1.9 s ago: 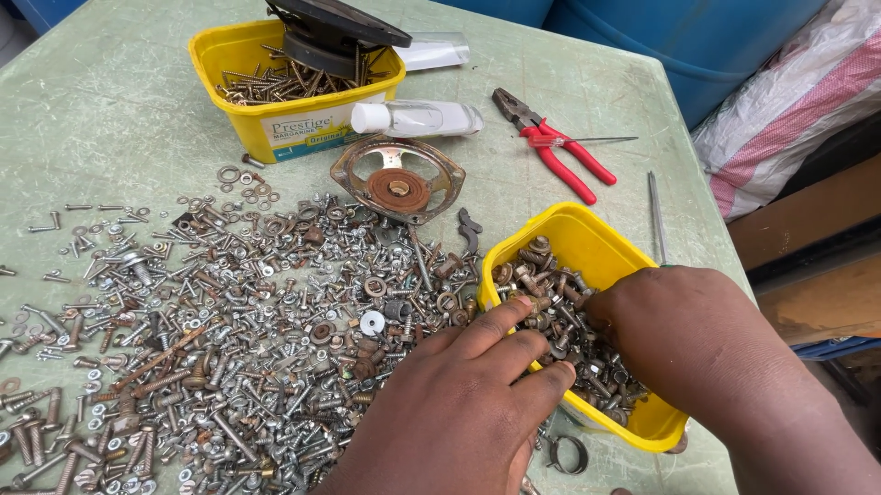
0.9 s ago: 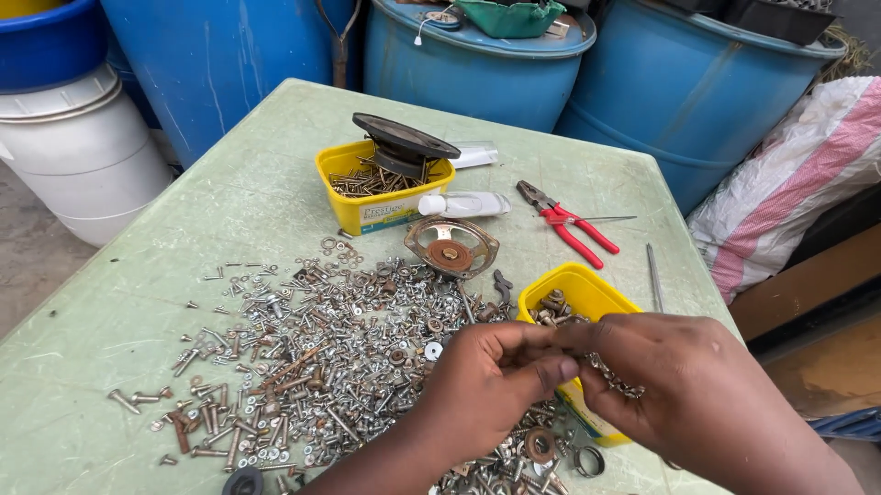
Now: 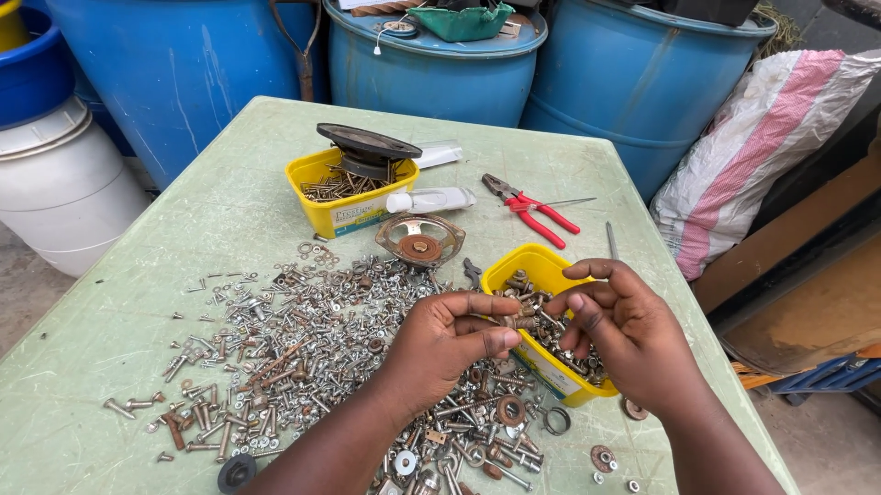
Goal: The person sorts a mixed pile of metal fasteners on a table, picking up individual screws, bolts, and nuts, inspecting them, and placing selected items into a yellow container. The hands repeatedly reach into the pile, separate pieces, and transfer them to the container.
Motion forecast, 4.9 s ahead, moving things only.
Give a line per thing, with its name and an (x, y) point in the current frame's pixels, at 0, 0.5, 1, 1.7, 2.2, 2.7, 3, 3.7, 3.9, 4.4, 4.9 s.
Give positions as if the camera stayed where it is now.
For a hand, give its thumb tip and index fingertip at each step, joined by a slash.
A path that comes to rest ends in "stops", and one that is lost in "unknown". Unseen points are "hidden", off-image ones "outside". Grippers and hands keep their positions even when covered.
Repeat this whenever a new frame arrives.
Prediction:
steel hex nut: hidden (552, 312) (540, 316) (538, 315) (534, 325) (540, 315) (530, 312) stops
left hand: (516, 339)/(518, 309) (507, 322)/(509, 303) (515, 325)/(512, 304) (517, 333)/(505, 316) (521, 340)/(510, 324) (515, 332)/(507, 314) (507, 323)/(501, 309) stops
right hand: (576, 302)/(563, 282) (557, 328)/(558, 322) (537, 336)/(534, 308) (534, 334)/(533, 299) (537, 322)/(532, 327) (541, 327)/(525, 294) (531, 349)/(524, 302) (531, 331)/(530, 308) (532, 329)/(530, 305) (536, 313)/(529, 308) (537, 310)/(531, 346)

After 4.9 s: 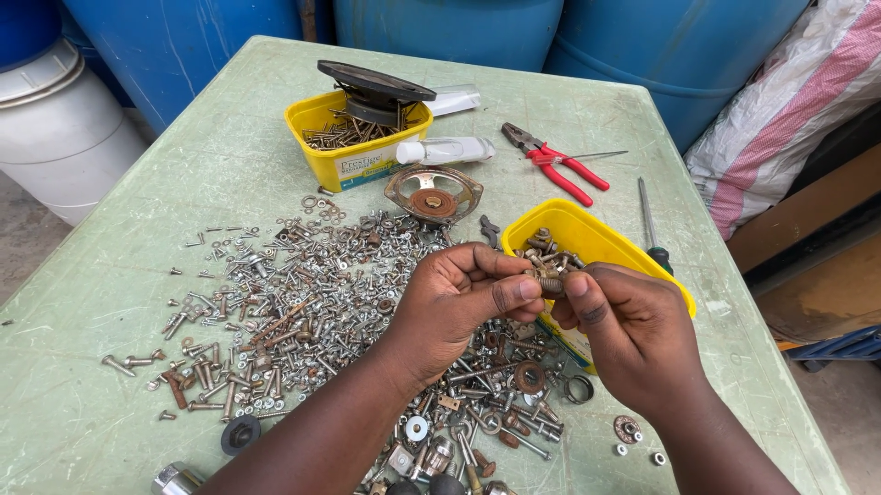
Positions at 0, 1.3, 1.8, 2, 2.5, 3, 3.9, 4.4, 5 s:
steel hex nut: (560, 286) (581, 289) (575, 284) (566, 275) (557, 281) (560, 278) hidden hidden (592, 286)
rusty bolt: (548, 285) (567, 291) (565, 287) (551, 274) (544, 281) (546, 286) hidden hidden (545, 281)
left hand: (530, 290)/(523, 273) (546, 298)/(559, 274) (551, 301)/(562, 278) (533, 279)/(544, 264) (524, 277)/(533, 276) (532, 278)/(523, 299) (554, 317)/(523, 354) (531, 292)/(502, 334) (528, 270)/(513, 316)
right hand: (574, 279)/(562, 319) (573, 304)/(583, 317) (581, 282)/(580, 288) (557, 295)/(557, 261) (559, 292)/(545, 274) (565, 286)/(557, 292) (572, 314)/(561, 320) (548, 301)/(553, 332) (562, 289)/(594, 281)

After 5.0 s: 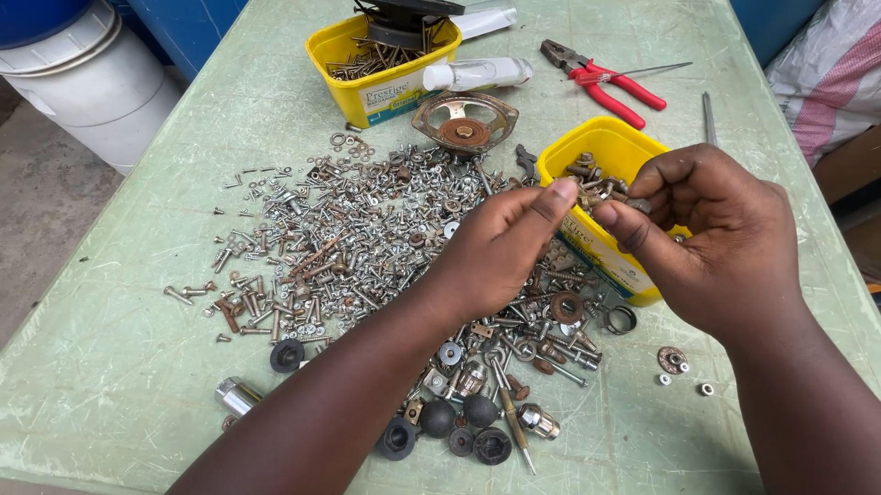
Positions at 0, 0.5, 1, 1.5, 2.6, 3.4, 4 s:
steel hex nut: (640, 206) (635, 200) hidden hidden (510, 288) (501, 307) (505, 308)
silver bolt: hidden hidden hidden (321, 283) (487, 306) (484, 314) (492, 320)
left hand: (564, 189)/(547, 242) (542, 248)/(546, 251) (274, 274)/(285, 275) (304, 315)/(310, 294) (462, 312)/(485, 287) (460, 320)/(482, 294) (487, 337)/(493, 305)
right hand: (604, 212)/(642, 201) (609, 206)/(624, 188) (498, 322)/(484, 289) (480, 345)/(472, 317) (514, 303)/(509, 266) (500, 328)/(494, 289) (516, 297)/(507, 311)

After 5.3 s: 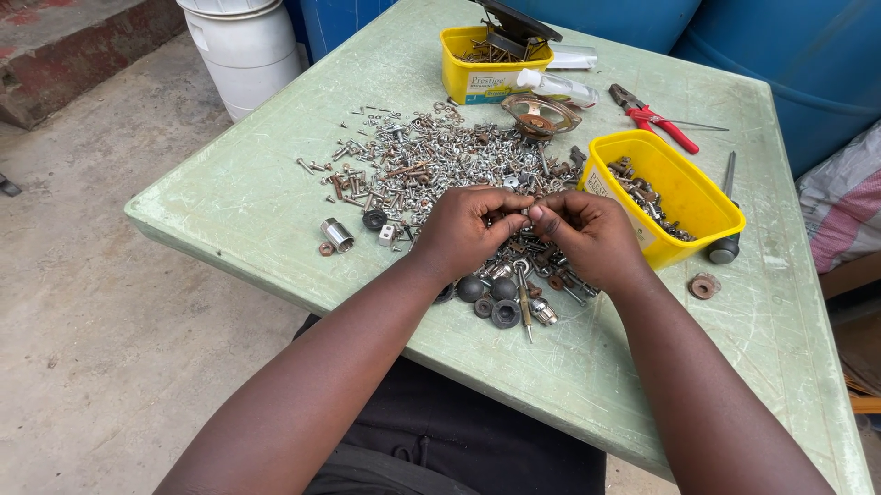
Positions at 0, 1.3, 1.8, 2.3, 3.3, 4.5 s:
steel hex nut: hidden (533, 211) (538, 198) (538, 193) hidden (537, 205)
silver bolt: (526, 212) (524, 211) (524, 198) (526, 193) hidden (525, 204)
left hand: (524, 214)/(534, 196) (525, 207)/(533, 193) (519, 197)/(528, 184) (517, 190)/(526, 179) (531, 216)/(540, 206) (525, 206)/(527, 198)
right hand: (534, 211)/(530, 211) (536, 219)/(535, 204) (542, 208)/(543, 190) (535, 203)/(533, 183) (540, 204)/(533, 232) (539, 206)/(532, 194)

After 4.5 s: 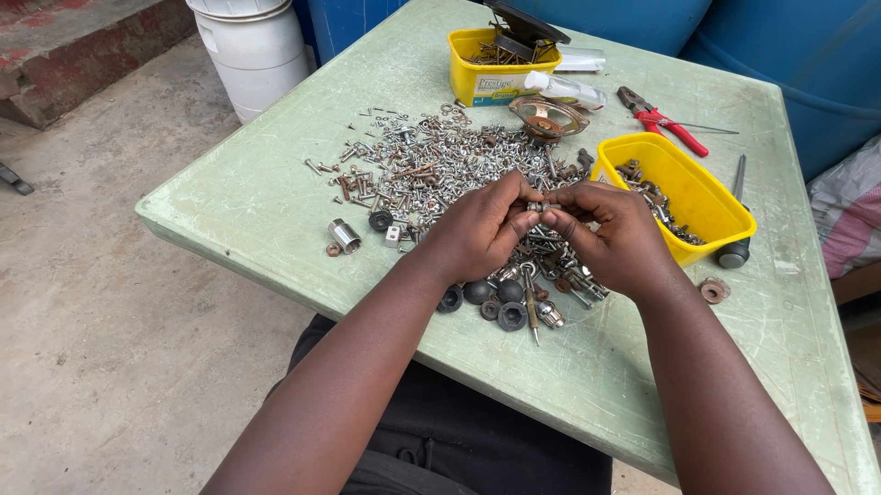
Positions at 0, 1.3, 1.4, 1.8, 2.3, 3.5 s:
steel hex nut: (545, 208) (585, 183) (587, 178) (576, 185) (561, 201) (536, 208)
silver bolt: (533, 206) (517, 187) (516, 182) (508, 170) (480, 183) hidden
left hand: (533, 208)/(535, 200) (510, 190)/(508, 187) (505, 186)/(505, 183) (494, 176)/(496, 170) (469, 187)/(490, 159) (421, 111)/(429, 110)
right hand: (547, 208)/(541, 197) (573, 198)/(579, 174) (579, 192)/(584, 169) (572, 193)/(575, 176) (558, 213)/(559, 188) (535, 221)/(538, 201)

